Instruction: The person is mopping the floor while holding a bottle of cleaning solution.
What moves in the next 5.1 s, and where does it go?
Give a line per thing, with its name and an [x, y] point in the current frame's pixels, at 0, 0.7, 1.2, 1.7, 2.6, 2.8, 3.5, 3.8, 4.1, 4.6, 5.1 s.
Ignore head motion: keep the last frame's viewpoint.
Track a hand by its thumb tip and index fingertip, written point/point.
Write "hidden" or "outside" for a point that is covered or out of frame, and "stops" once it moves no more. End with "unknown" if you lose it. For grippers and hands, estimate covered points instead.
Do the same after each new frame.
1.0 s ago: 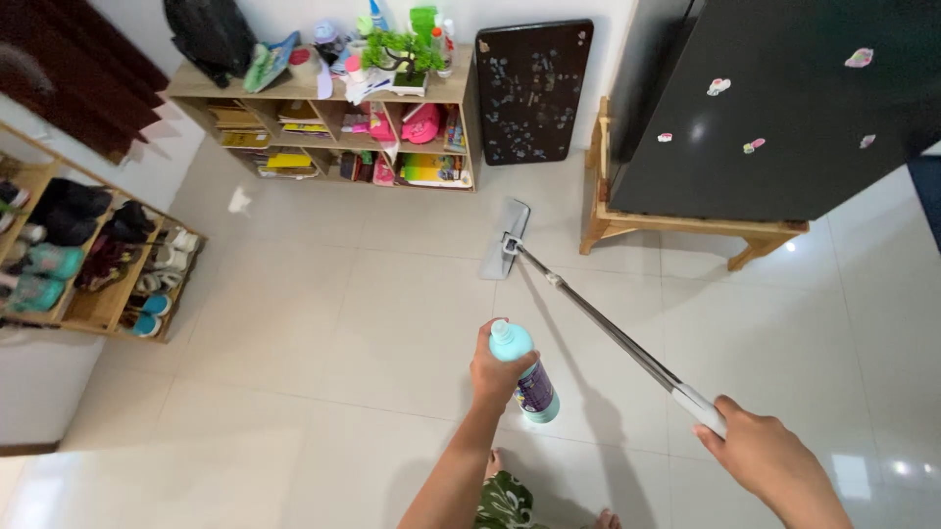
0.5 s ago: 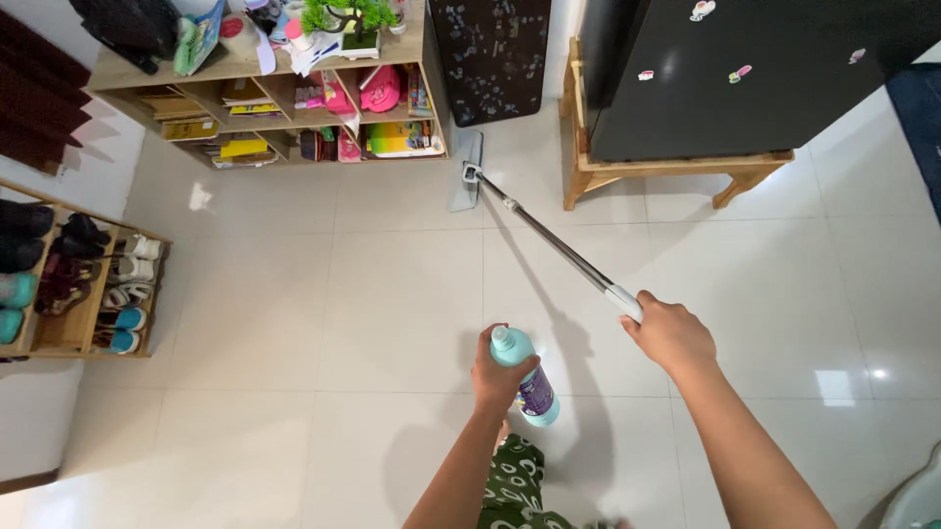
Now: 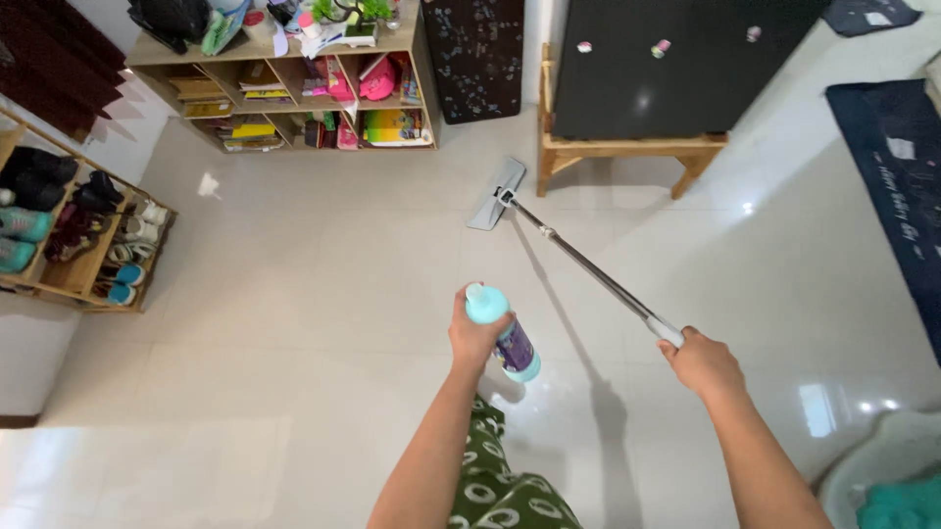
gray flat mop with metal handle: [579, 260] [557, 284] [527, 202] [536, 273] [578, 402] [510, 382] [518, 446] [538, 458] [504, 411] [426, 317] [453, 336]
turquoise cleaner bottle with purple label: [506, 335] [527, 375] [445, 334] [474, 368] [550, 494] outside outside outside [479, 509] [486, 485] outside
left hand: [511, 315]/[477, 286] [534, 353]/[498, 319] [456, 320]/[429, 293] [480, 350]/[448, 322] [549, 475]/[498, 443] [507, 525]/[453, 500] outside/[438, 508] [489, 522]/[453, 485] [489, 482]/[454, 455] [485, 469]/[450, 461] [529, 517]/[488, 527]
right hand: [661, 342]/[684, 346] [581, 374]/[586, 367] [547, 263]/[555, 279] [598, 368]/[605, 384] [659, 457]/[677, 469] [568, 427]/[582, 441] [610, 520]/[625, 525] outside [591, 443]/[617, 455] [472, 342]/[488, 351] [528, 365]/[538, 371]

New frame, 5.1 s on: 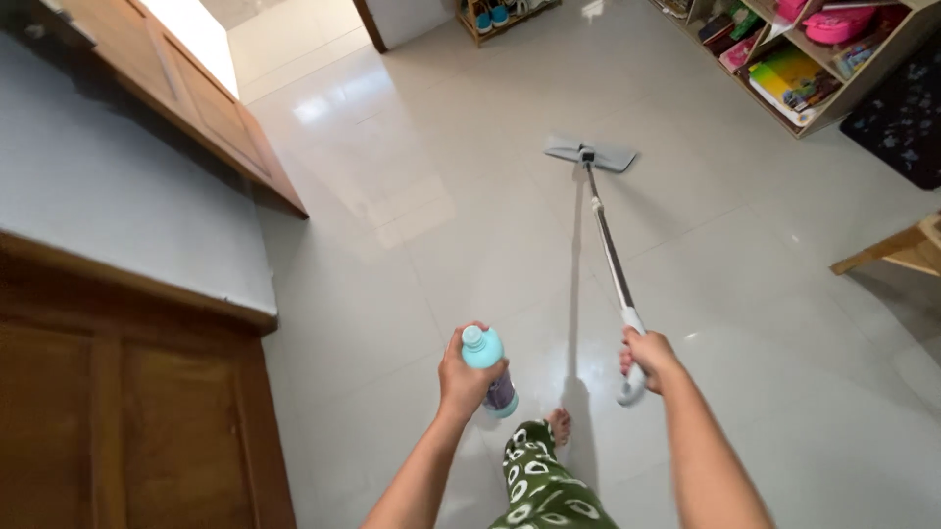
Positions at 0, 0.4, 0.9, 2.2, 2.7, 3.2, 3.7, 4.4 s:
gray flat mop with metal handle: [607, 242] [568, 376] [541, 377] [458, 274] [456, 385] [397, 273] [362, 192] [425, 289]
turquoise cleaner bottle with purple label: [491, 373] [482, 481] [462, 489] [441, 396] outside [362, 447] [336, 357] [343, 385]
left hand: [504, 362]/[480, 330] [492, 459]/[466, 425] [471, 468]/[444, 437] [441, 377]/[412, 363] [386, 525]/[351, 501] [359, 424]/[330, 411] [341, 348]/[312, 345] [352, 369]/[325, 347]
right hand: [624, 328]/[624, 341] [656, 479]/[663, 501] [630, 463]/[640, 485] [537, 338]/[549, 350] [542, 425]/[562, 446] [452, 308]/[464, 326] [406, 235]/[419, 251] [490, 346]/[508, 368]

